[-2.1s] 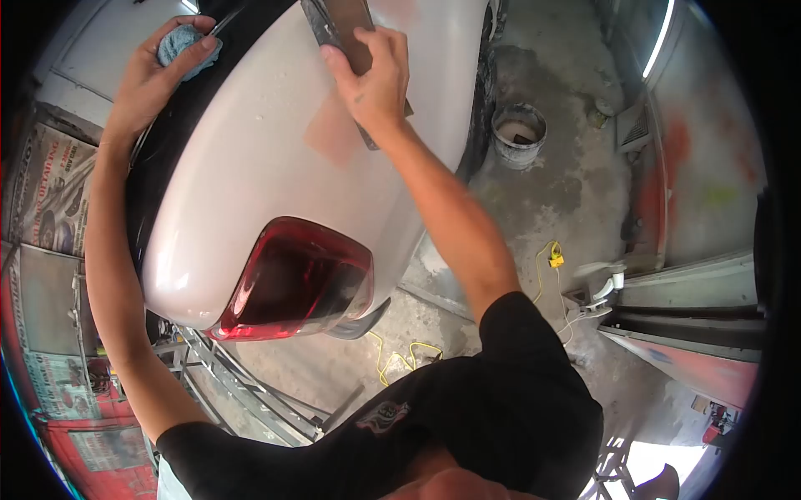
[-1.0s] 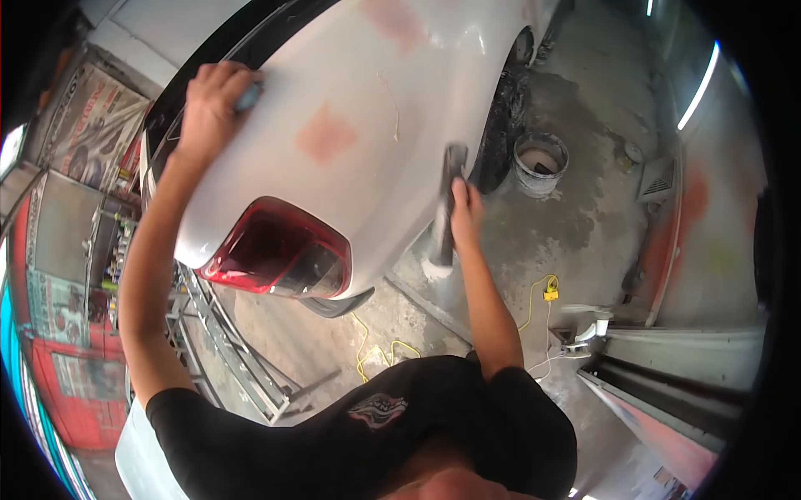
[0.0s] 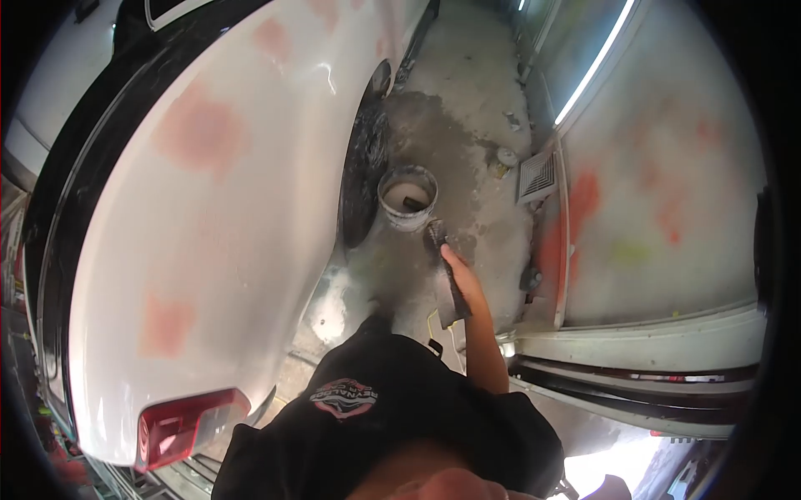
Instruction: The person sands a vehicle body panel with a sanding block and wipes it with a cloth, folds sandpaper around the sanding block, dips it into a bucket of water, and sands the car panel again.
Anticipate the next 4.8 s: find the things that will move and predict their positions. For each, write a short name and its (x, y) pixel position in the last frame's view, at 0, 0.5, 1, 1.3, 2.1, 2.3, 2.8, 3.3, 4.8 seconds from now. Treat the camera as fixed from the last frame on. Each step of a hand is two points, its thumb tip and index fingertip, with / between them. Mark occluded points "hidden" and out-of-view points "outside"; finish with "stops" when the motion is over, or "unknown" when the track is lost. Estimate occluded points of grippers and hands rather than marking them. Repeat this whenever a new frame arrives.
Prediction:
blue cloth: (327, 336) (355, 277) (383, 222) (422, 187) (439, 111) (435, 137) (467, 104) (480, 54) (490, 53)
wooden sanding block: (447, 275) (495, 247) (542, 196) (543, 153) (531, 86) (517, 69) (486, 55) (470, 47) (478, 41)
black and yellow sandpaper sheets: (446, 275) (494, 247) (541, 196) (543, 153) (530, 86) (517, 70) (486, 55) (471, 47) (480, 47)
left hand: (323, 390)/(320, 388) (331, 319)/(326, 321) (393, 218)/(385, 218) (428, 188)/(422, 186) (438, 104)/(435, 109) (428, 124)/(424, 130) (458, 96)/(457, 101) (471, 41)/(467, 50) (483, 47)/(460, 42)
right hand: (446, 248)/(437, 253) (505, 221)/(501, 230) (549, 175)/(543, 187) (547, 137)/(541, 145) (531, 74)/(526, 82) (513, 59)/(510, 68) (475, 45)/(475, 56) (461, 34)/(454, 43) (470, 32)/(468, 38)

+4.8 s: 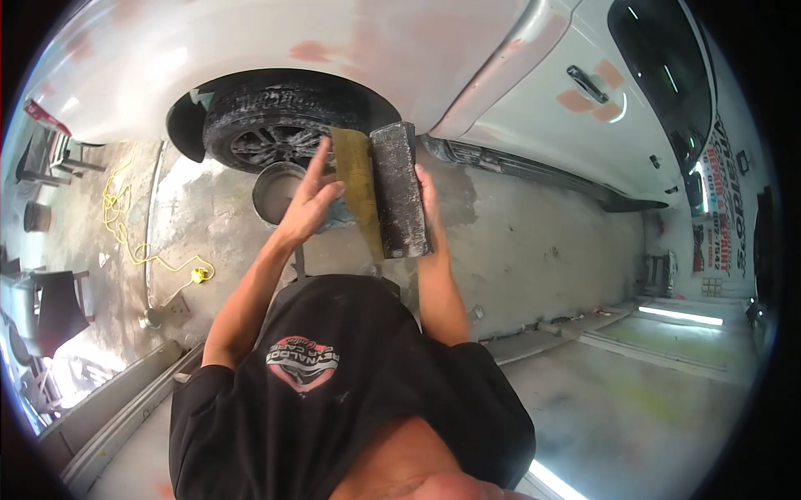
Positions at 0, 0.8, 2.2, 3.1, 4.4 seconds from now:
blue cloth: (338, 210) (346, 190) (338, 200) (302, 184) (263, 195)
wooden sanding block: (400, 190) (380, 185) (404, 183) (369, 188) (420, 177)
black and yellow sandpaper sheets: (362, 189) (370, 181) (361, 182) (329, 173) (303, 157)
left hand: (337, 188)/(331, 141) (371, 187)/(359, 158) (345, 173)/(359, 167) (310, 150)/(317, 151) (256, 159)/(268, 152)
right hand: (416, 167)/(394, 167) (385, 159)/(387, 149) (427, 159)/(396, 158) (388, 168)/(365, 163) (442, 162)/(422, 153)

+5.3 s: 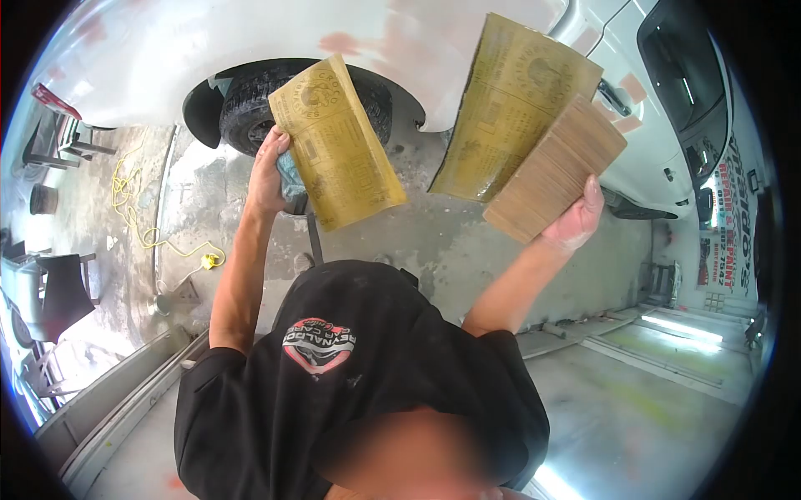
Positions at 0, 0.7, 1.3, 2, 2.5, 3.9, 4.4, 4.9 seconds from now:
blue cloth: (290, 175) (332, 175) (406, 195) (413, 204) (422, 207) (404, 216) (394, 218) (386, 211)
wooden sanding block: (554, 171) (491, 179) (486, 182) (477, 185) (457, 189) (461, 209) (467, 191) (454, 183)
black and yellow sandpaper sheets: (335, 142) (390, 144) (443, 168) (448, 162) (451, 190) (438, 181) (436, 178) (424, 169)
left hand: (285, 134)/(300, 120) (332, 135)/(342, 127) (414, 163)/(418, 116) (438, 167)/(437, 166) (447, 171)/(446, 166) (429, 178)/(450, 169) (421, 186)/(436, 155) (413, 189)/(420, 149)
right hand: (593, 181)/(578, 147) (524, 173)/(506, 151) (507, 174)/(482, 153) (508, 174)/(488, 157) (470, 172)/(444, 158) (476, 189)/(454, 190) (496, 181)/(477, 162) (483, 172)/(461, 157)

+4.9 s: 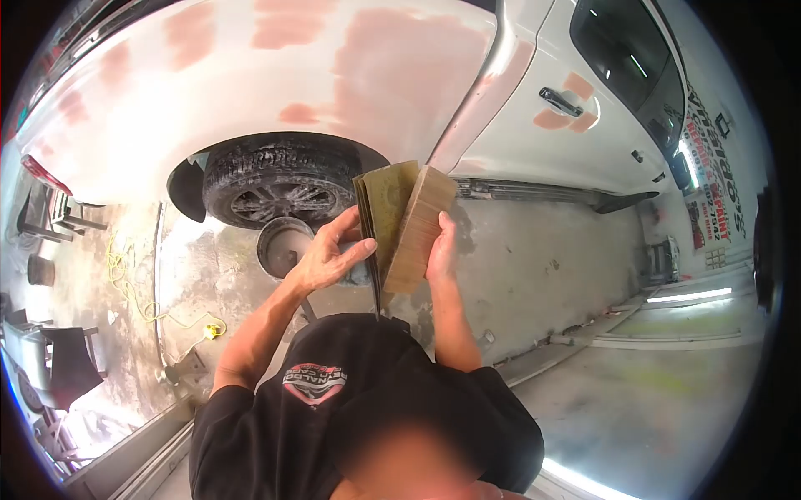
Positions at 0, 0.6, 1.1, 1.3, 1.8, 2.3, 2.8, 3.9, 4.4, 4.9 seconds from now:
blue cloth: (355, 267) (324, 264) (288, 271) (265, 268) (243, 275) (295, 253) (464, 240) (495, 320) (494, 330) (523, 317)
wooden sanding block: (418, 229) (389, 226) (297, 217) (279, 214) (250, 232) (311, 218) (508, 286) (494, 323) (490, 326) (522, 319)
black and yellow sandpaper sheets: (386, 222) (339, 223) (296, 222) (269, 216) (238, 234) (300, 215) (508, 285) (494, 323) (490, 326) (522, 319)
worn whitish sandpaper sheet: (481, 343) (481, 343) (481, 343) (481, 343) (481, 343) (481, 343) (481, 343) (481, 343) (484, 343) (537, 328)
left hand: (375, 245)/(377, 207) (322, 231)/(330, 211) (280, 240)/(285, 224) (248, 222)/(256, 209) (238, 233)/(238, 218) (300, 209)/(288, 188) (482, 223)/(480, 226) (499, 321)/(499, 321) (494, 332)/(493, 332) (542, 312)/(548, 318)
right hand: (442, 212)/(421, 202) (399, 213)/(402, 208) (291, 231)/(306, 195) (270, 237)/(278, 208) (233, 266)/(247, 225) (302, 236)/(307, 205) (527, 279)/(511, 274) (497, 332)/(492, 316) (491, 332)/(490, 320) (527, 331)/(527, 316)

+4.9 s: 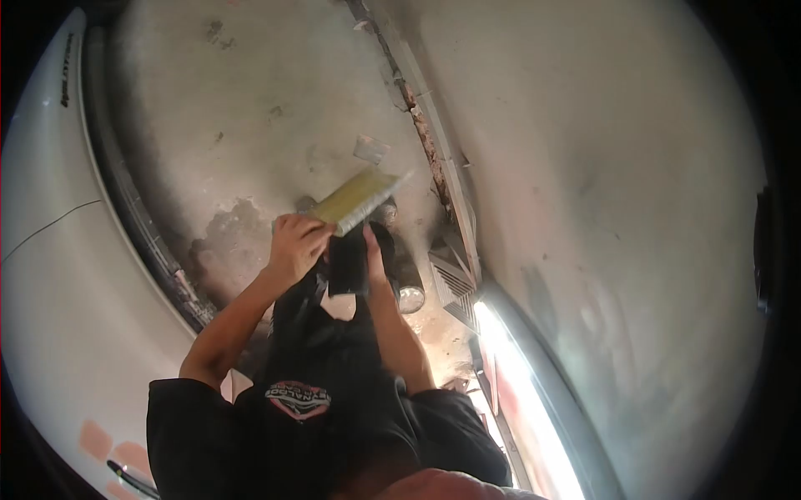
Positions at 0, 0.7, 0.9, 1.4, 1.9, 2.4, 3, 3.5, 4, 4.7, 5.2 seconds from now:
blue cloth: (337, 213) outside outside outside outside outside outside outside outside outside (387, 445)
wooden sanding block: (348, 259) (186, 415) (184, 407) outside outside outside outside outside outside outside (372, 444)
black and yellow sandpaper sheets: (348, 259) (150, 408) (145, 402) outside hidden hidden outside outside outside hidden hidden
worn whitish sandpaper sheet: (357, 200) (205, 416) (209, 480) outside outside outside outside outside outside (372, 497) (371, 434)
left hand: (323, 238)/(333, 228) (258, 494)/outside outside outside outside outside outside outside outside outside (379, 452)/(385, 441)
right hand: (368, 225)/(336, 230) (172, 404)/(155, 403) (168, 397)/(160, 405) outside outside outside outside outside outside outside/(365, 499) (365, 455)/(369, 440)

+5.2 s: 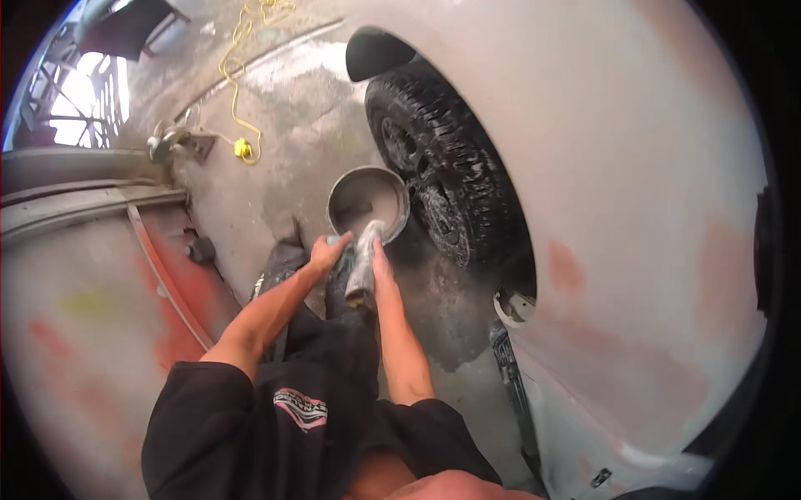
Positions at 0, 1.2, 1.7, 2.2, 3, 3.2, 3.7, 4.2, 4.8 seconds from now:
blue cloth: (335, 247) (365, 206) (366, 70) hidden hidden hidden hidden hidden hidden
wooden sanding block: (364, 265) (374, 214) (387, 305) (379, 251) (365, 159) (331, 123) (333, 93) outside hidden
worn whitish sandpaper sheet: (363, 264) (372, 215) (384, 304) (376, 250) (364, 159) (329, 121) (332, 91) outside hidden
left hand: (351, 237)/(338, 239) (365, 193)/(365, 198) (374, 68)/(379, 70) unknown
right hand: (377, 237)/(365, 248) (377, 194)/(373, 203) (399, 281)/(389, 289) (354, 299)/(343, 297) (357, 180)/(354, 175) (342, 122)/(337, 122) (364, 88)/(360, 96) outside unknown

